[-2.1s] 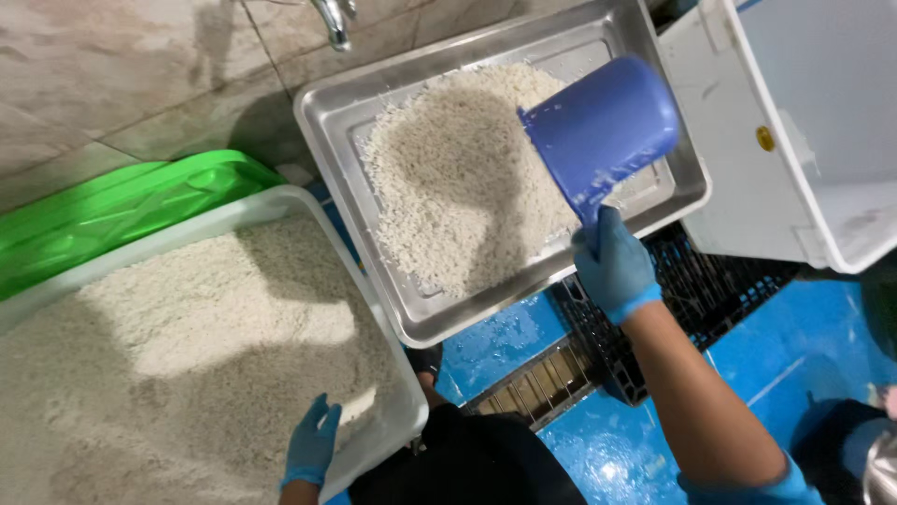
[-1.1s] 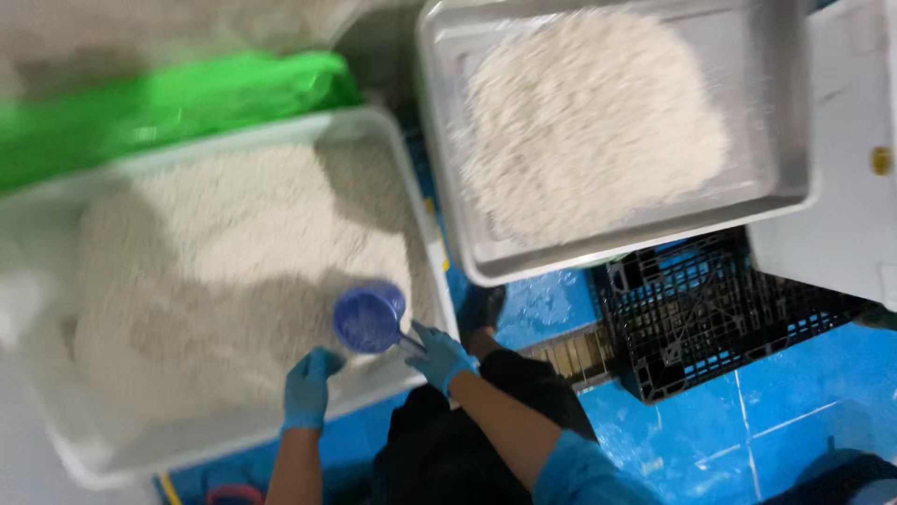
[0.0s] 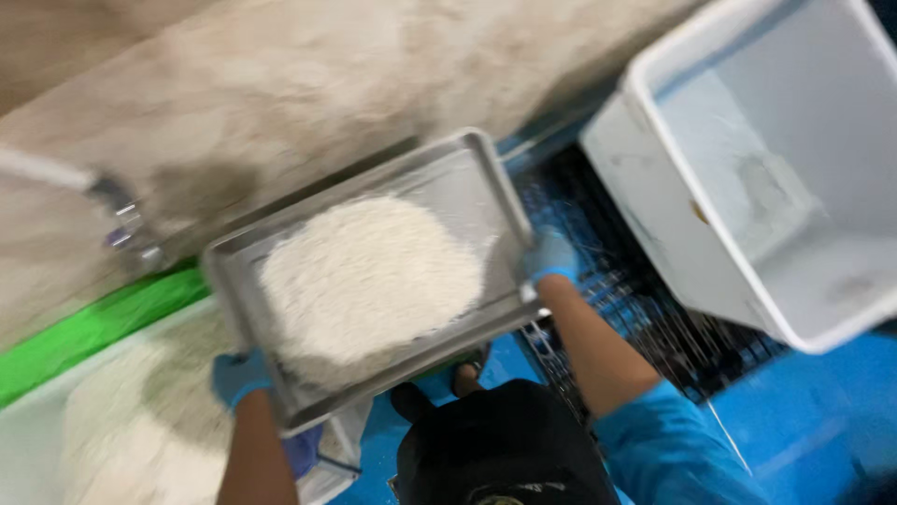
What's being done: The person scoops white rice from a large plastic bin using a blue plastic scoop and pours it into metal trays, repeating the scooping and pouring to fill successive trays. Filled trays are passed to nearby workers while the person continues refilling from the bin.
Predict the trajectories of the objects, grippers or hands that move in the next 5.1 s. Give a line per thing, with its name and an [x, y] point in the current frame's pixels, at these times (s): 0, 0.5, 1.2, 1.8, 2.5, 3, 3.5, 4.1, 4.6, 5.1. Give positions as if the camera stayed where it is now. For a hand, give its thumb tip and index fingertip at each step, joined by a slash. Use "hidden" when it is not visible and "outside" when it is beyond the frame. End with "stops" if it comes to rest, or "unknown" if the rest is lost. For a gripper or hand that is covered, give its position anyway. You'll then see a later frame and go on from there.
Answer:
rectangular metal tray: [376, 281] [366, 285] [466, 374] [468, 454] [586, 446] [589, 393] [621, 384] [628, 387] [622, 372] [622, 372]
left hand: [255, 344]/[242, 355] [257, 338]/[242, 353] [296, 411]/[287, 409] [302, 466]/[291, 468] [459, 449]/[442, 442] [507, 421]/[491, 417] [553, 425]/[543, 422] [571, 432]/[564, 433] [493, 453]/[476, 434] [409, 491]/[409, 496]
right hand: [518, 250]/[534, 241] [520, 239]/[534, 231] [669, 372]/[669, 388] [667, 491]/outside [715, 483]/[715, 489] [673, 396]/[673, 399] [683, 380]/[711, 377] [644, 423]/[654, 422] [625, 474]/[628, 461] [483, 496]/[479, 472]

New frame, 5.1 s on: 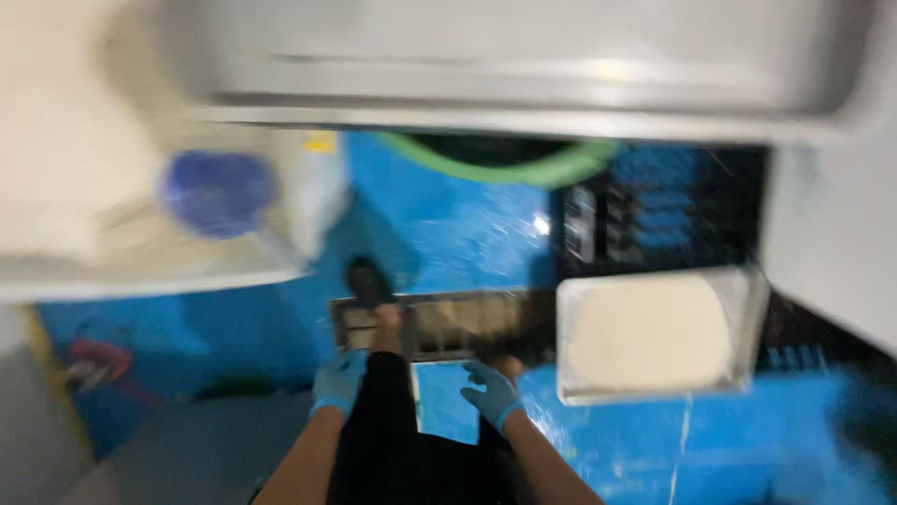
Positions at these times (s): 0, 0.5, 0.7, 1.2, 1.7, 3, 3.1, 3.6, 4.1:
blue plastic scoop: [220, 196] [220, 196] [221, 190] outside [166, 101] outside outside outside outside
left hand: [369, 343]/[366, 347] [245, 333]/[251, 326] [263, 330]/[272, 323] [88, 225]/[79, 224] outside outside outside [96, 142]/[91, 137] [135, 165]/[140, 167]
right hand: [458, 387]/[462, 359] [254, 247]/[261, 201] [224, 218]/[257, 212] [244, 78]/[275, 71] [135, 146]/[177, 153] outside outside outside [694, 3]/outside

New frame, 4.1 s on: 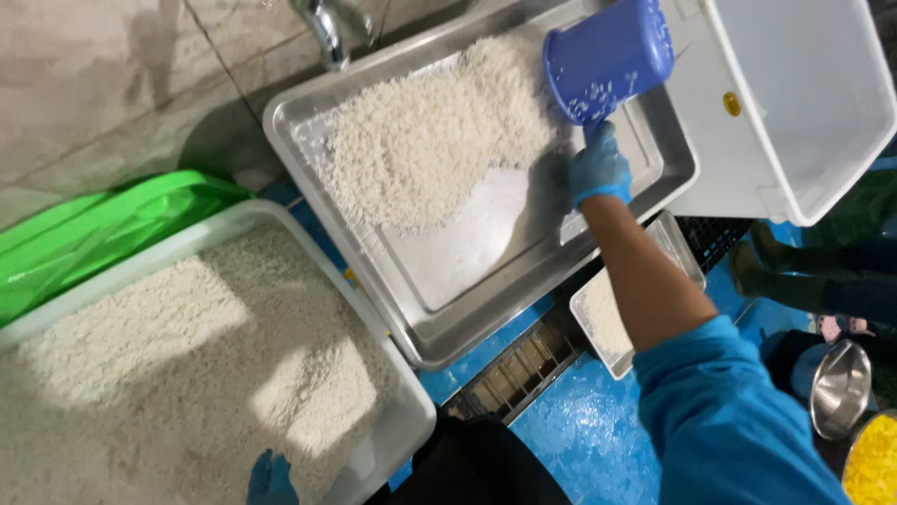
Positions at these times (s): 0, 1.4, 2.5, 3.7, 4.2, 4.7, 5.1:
blue plastic scoop: [607, 62] [203, 438] [485, 244] [308, 370] [262, 455] [248, 444] [280, 455]
left hand: [272, 434]/[265, 434] [134, 460]/[145, 439] [252, 465]/[248, 469] [201, 494]/outside [179, 464]/[165, 474] [126, 492]/[160, 469] [175, 492]/[153, 468]
right hand: [588, 147]/[599, 128] [229, 466]/[245, 474] [498, 337]/[503, 325] [373, 419]/[372, 399] outside/[270, 501] [300, 477]/[299, 479] [334, 500]/outside

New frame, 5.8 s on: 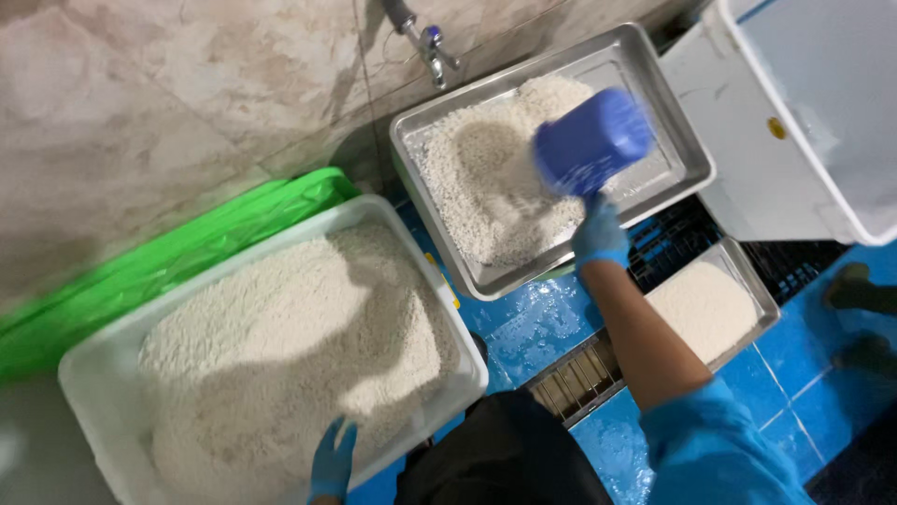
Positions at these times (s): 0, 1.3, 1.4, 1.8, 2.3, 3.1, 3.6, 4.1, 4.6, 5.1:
blue plastic scoop: [590, 143] [365, 371] stops
rectangular metal tray: [552, 159] [552, 159] [552, 159] [544, 158] [550, 158] [562, 155] [620, 234] [675, 311] [736, 352] [766, 357]
left hand: [355, 417]/[344, 410] [287, 386]/[247, 375] [329, 320]/[309, 324] [418, 244]/[409, 252] [411, 237]/[397, 248] [427, 248]/[401, 267] [440, 278]/[425, 282] [516, 261]/[505, 267] [613, 265]/[599, 276] [634, 269]/[618, 278]
right hand: [591, 219]/[608, 189] [629, 314]/[636, 305] [666, 257]/[673, 249] [669, 138]/[679, 133] [664, 130]/[666, 126] [681, 128]/[687, 123] [742, 238]/[735, 250] [784, 393]/[773, 403] [794, 440]/[786, 459] [822, 480]/[812, 496]

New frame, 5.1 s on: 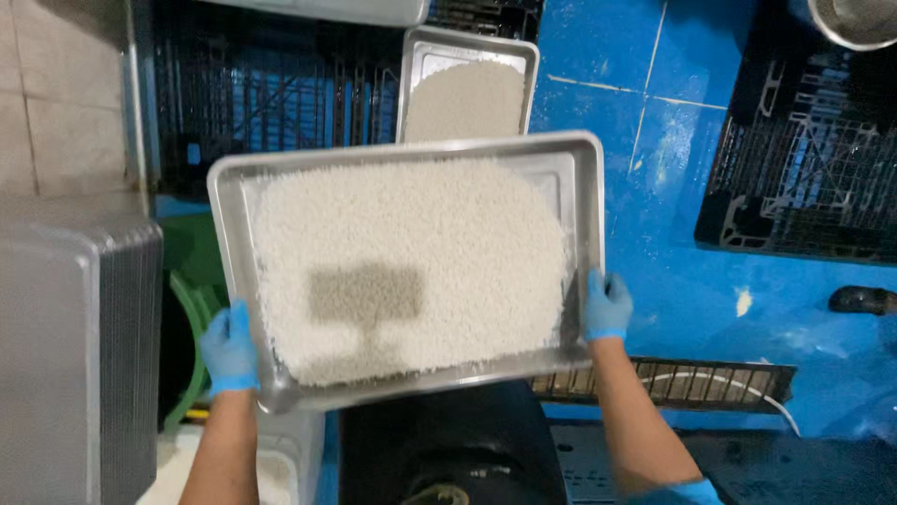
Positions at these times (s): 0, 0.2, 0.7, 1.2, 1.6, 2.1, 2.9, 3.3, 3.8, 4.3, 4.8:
blue plastic scoop: [236, 496] [236, 496] [236, 496] [236, 496] [236, 496] [236, 496] [236, 496] [236, 496] [222, 478] [162, 472] outside
rectangular metal tray: [409, 267] [434, 276] [456, 172] [455, 145] [453, 155] [454, 158] [420, 157] stops
left hand: [239, 305]/[243, 321] [287, 281]/[284, 303] [359, 158]/[358, 176] [367, 183]/[359, 175] [362, 193]/[360, 189] [363, 194]/[358, 187] [353, 368]/[342, 366] [352, 410]/[356, 402] outside outside outside
right hand: [600, 270]/[602, 292] [584, 293]/[582, 313] [550, 188]/[556, 203] [536, 206]/[547, 194] [531, 221]/[537, 216] [532, 217]/[540, 210] [453, 307]/[443, 276] [345, 387]/[338, 374] [234, 500]/[252, 479] [186, 497]/[180, 476] outside

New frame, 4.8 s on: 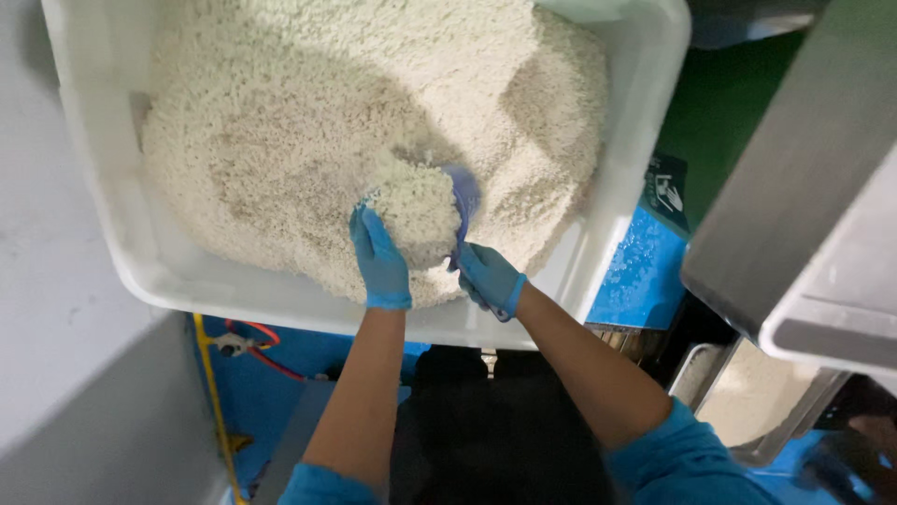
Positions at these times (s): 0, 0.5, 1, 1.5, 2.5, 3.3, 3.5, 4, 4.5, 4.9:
blue plastic scoop: [437, 210] [472, 267] outside outside [501, 259] [401, 256] [409, 266] [724, 360] outside outside
left hand: [369, 210]/[371, 196] [356, 223]/[352, 194] [427, 264]/[427, 262] [462, 242]/[457, 238] [333, 226]/[310, 226] [309, 224]/[333, 207] [307, 204]/[306, 191] [378, 242]/[380, 240] [440, 276]/[434, 268] [439, 267]/[431, 259]
right hand: [454, 243]/[448, 269] [570, 324]/[526, 355] outside/[888, 312] outside [452, 279]/[477, 263] [447, 299]/[430, 328] [459, 323]/[428, 346] outside/[719, 475] outside outside

